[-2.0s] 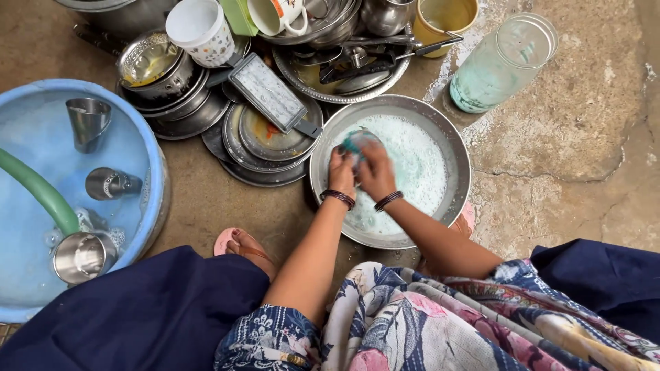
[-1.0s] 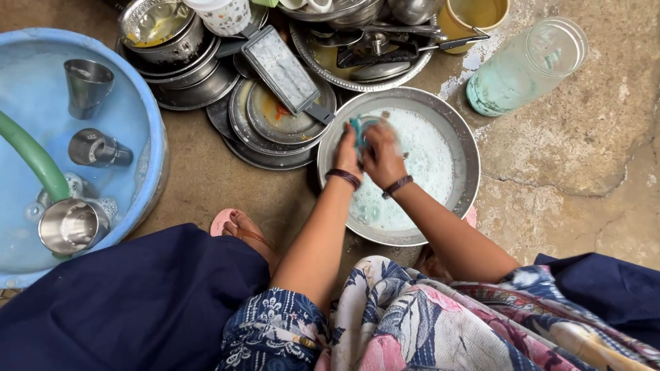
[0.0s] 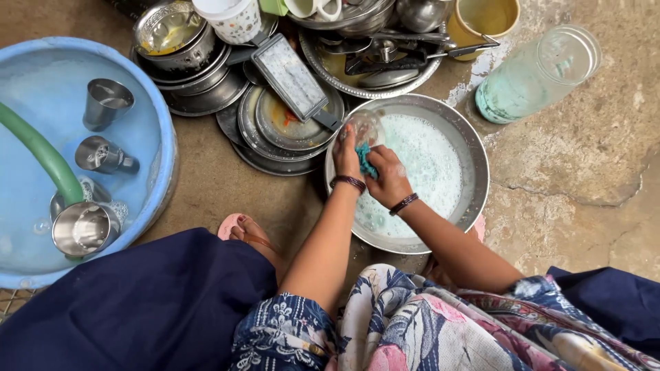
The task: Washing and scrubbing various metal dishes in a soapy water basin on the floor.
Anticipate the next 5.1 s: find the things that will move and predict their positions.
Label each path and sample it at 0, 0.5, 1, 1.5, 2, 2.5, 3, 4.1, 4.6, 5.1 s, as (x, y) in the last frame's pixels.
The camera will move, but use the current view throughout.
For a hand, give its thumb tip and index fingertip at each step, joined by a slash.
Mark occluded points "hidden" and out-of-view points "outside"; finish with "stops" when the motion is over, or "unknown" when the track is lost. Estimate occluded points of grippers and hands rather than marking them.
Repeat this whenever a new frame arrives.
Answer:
teal scrubbing cloth: (365, 160) (379, 153) (381, 155) (383, 157) (381, 161) (374, 171) (370, 173) (374, 191) hidden hidden
small round steel lid: (362, 130) (379, 165) (398, 149) (134, 148) (101, 160) (119, 149) stops
white patterned plastic cup: (229, 16) (229, 16) (229, 16) (229, 16) (229, 16) (221, 3) outside (390, 167) (399, 164) (403, 159)
left hand: (348, 126)/(353, 122) (381, 141)/(375, 143) (409, 154)/(406, 133) (145, 148)/(125, 172) (137, 144)/(103, 197) (229, 28)/(232, 14) (182, 11)/(193, 6) (382, 157)/(389, 141) (413, 166)/(411, 159) (409, 156)/(410, 146)
right hand: (372, 173)/(370, 157) (380, 164)/(370, 144) (387, 150)/(391, 151) (383, 167)/(392, 153) (370, 182)/(383, 160) (369, 203)/(377, 162) (366, 204)/(372, 163) (379, 170)/(369, 164) (377, 189)/(380, 175) (371, 178)/(377, 169)

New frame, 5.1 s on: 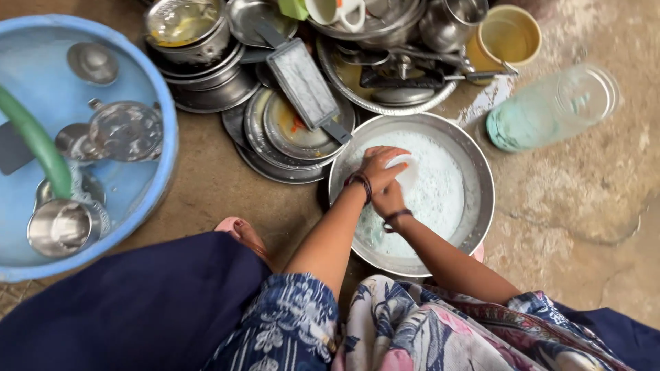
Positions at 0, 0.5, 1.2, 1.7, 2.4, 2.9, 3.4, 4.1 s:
teal scrubbing cloth: hidden hidden hidden hidden hidden (410, 197) (418, 164) (446, 159)
white patterned plastic cup: (401, 171) (396, 174) (397, 178) (391, 178) (391, 172) (391, 157) (401, 173) (411, 169)
left hand: (407, 169)/(409, 159) (406, 171)/(408, 163) (400, 170)/(404, 159) (395, 170)/(399, 166) (398, 169)/(396, 165) (363, 153)/(378, 149) (391, 148)/(392, 158) (377, 141)/(383, 153)
right hand: (368, 188)/(375, 180) (360, 187)/(362, 181) (365, 200)/(367, 184) (360, 203)/(366, 183) (361, 215)/(362, 189) (401, 185)/(397, 181) (391, 183)/(397, 158) (444, 174)/(447, 165)

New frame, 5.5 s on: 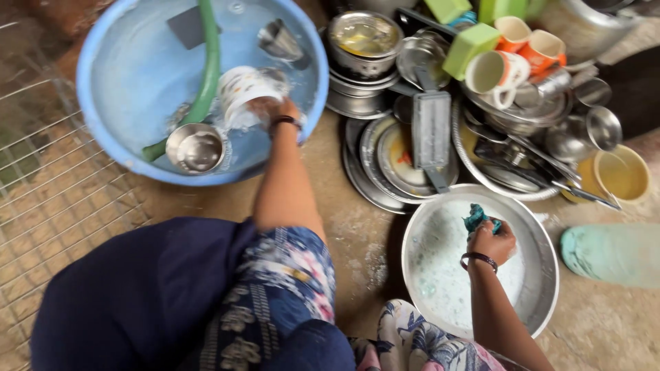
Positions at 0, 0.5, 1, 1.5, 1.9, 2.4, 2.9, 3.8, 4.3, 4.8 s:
teal scrubbing cloth: (477, 218) (458, 235) (446, 239) (442, 247) (444, 246) (500, 239) (497, 244) (498, 262) (484, 245) (479, 266)
white patterned plastic cup: (249, 96) (274, 87) stops
small scalloped steel dish: (424, 60) (424, 60) (426, 53) (427, 54) (457, 173) (465, 242) (474, 263) (465, 260) (474, 231) (478, 240)
left hand: (284, 94)/(258, 97) (371, 66)/(357, 47) (407, 71)/(412, 74) (432, 38)/(427, 30) (447, 172)/(448, 162) (453, 247)/(456, 238) (456, 263)/(473, 249) (457, 275)/(461, 257) (472, 233)/(471, 231) (465, 216)/(467, 217)
right hand: (490, 224)/(490, 221) (459, 242)/(469, 236) (439, 252)/(460, 234) (437, 260)/(457, 237) (450, 255)/(455, 242) (499, 242)/(498, 228) (497, 247)/(489, 237) (507, 262)/(494, 258) (491, 256)/(502, 237) (505, 254)/(492, 256)

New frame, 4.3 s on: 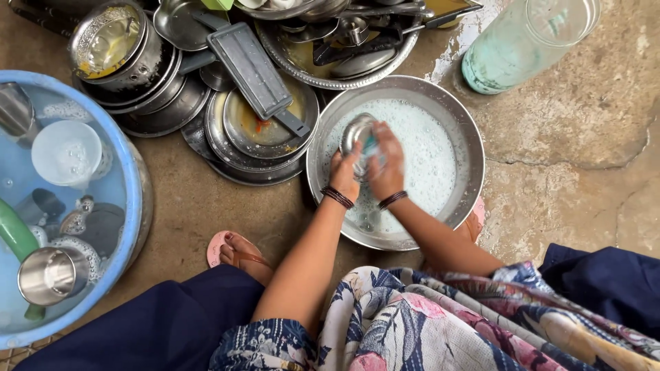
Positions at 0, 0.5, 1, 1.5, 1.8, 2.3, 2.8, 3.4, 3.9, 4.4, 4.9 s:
teal scrubbing cloth: (370, 146) (395, 159) (410, 150) (356, 165) (368, 138) (363, 156) (355, 172) (375, 157) (376, 161) (383, 159) (373, 166)
small scalloped steel dish: (359, 139) (368, 144) (356, 160) (362, 165) (360, 159) (344, 137) (352, 130) (369, 157) (171, 121) (88, 192) (85, 185)
left hand: (358, 143)/(361, 139) (342, 132)/(349, 130) (341, 168)/(331, 132) (333, 150)/(342, 145) (351, 146)/(351, 138) (324, 131)/(323, 130) (339, 140)/(329, 131) (361, 158)/(363, 152) (180, 133)/(181, 135) (134, 188)/(146, 184) (112, 84)/(83, 94)
right hand: (381, 152)/(379, 128) (405, 133)/(399, 142) (407, 176)/(392, 148) (367, 192)/(346, 182) (370, 161)/(364, 136) (376, 175)/(359, 161) (358, 177)/(348, 161) (383, 167)/(376, 152) (384, 167)/(379, 153) (388, 167)/(386, 152) (374, 180)/(373, 157)

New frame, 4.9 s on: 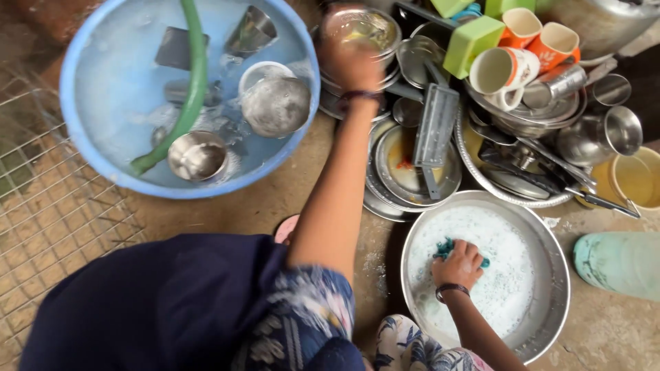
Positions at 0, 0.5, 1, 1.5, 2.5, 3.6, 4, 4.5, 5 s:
teal scrubbing cloth: (450, 250) (446, 250) (440, 248) (451, 244) hidden (464, 246) (483, 249) (459, 238) (454, 220)
small steel dish: (422, 61) (423, 67) (466, 51) (430, 241) (450, 258) (491, 212) (480, 233) (450, 243) (462, 233)
left hand: (347, 46)/(321, 36) (407, 87)/(415, 87) (449, 66)/(453, 51) (426, 232)/(421, 219) (438, 263)/(451, 246) (466, 222)/(468, 213) (461, 197)/(460, 197) (436, 221)/(432, 212) (441, 207)/(438, 202)
right hand: (441, 261)/(456, 243) (437, 261)/(454, 244) (431, 264)/(446, 238) (445, 247)/(450, 235) (470, 252)/(475, 239) (493, 241)/(488, 231) (484, 242)/(491, 230) (467, 244)/(468, 236) (432, 241)/(446, 224)

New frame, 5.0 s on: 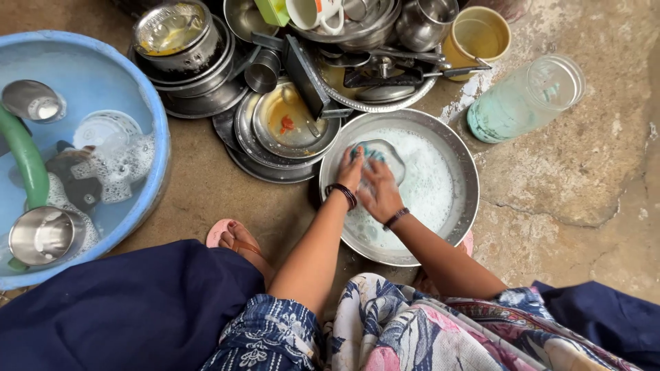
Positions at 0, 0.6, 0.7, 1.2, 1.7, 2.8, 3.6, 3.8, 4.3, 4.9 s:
teal scrubbing cloth: (369, 156) (378, 174) (374, 175) (398, 181) (402, 180) (397, 184) (397, 178) (397, 182) (377, 179) (395, 187)
small steel dish: (378, 164) (366, 153) (373, 155) (283, 104) (103, 151) (51, 190) (51, 190) (51, 190) hidden hidden
round steel plate: (295, 120) (295, 120) (295, 120) (295, 120) (295, 120) (304, 130) (252, 91) (311, 94) (384, 186) (387, 188)
left hand: (359, 148)/(357, 145) (352, 142)/(348, 141) (365, 149)/(351, 145) (280, 109)/(275, 108) (147, 152)/(150, 137) (280, 143)/(266, 133) (256, 110)/(252, 100) (274, 82)/(261, 60) (353, 160)/(358, 151) (363, 170)/(365, 156)
right hand: (361, 184)/(365, 163) (383, 194)/(377, 182) (378, 192)/(375, 179) (392, 203)/(391, 180) (386, 202)/(396, 185) (380, 203)/(394, 181) (379, 202)/(391, 179) (386, 202)/(394, 176) (385, 188)/(384, 172) (392, 195)/(406, 171)

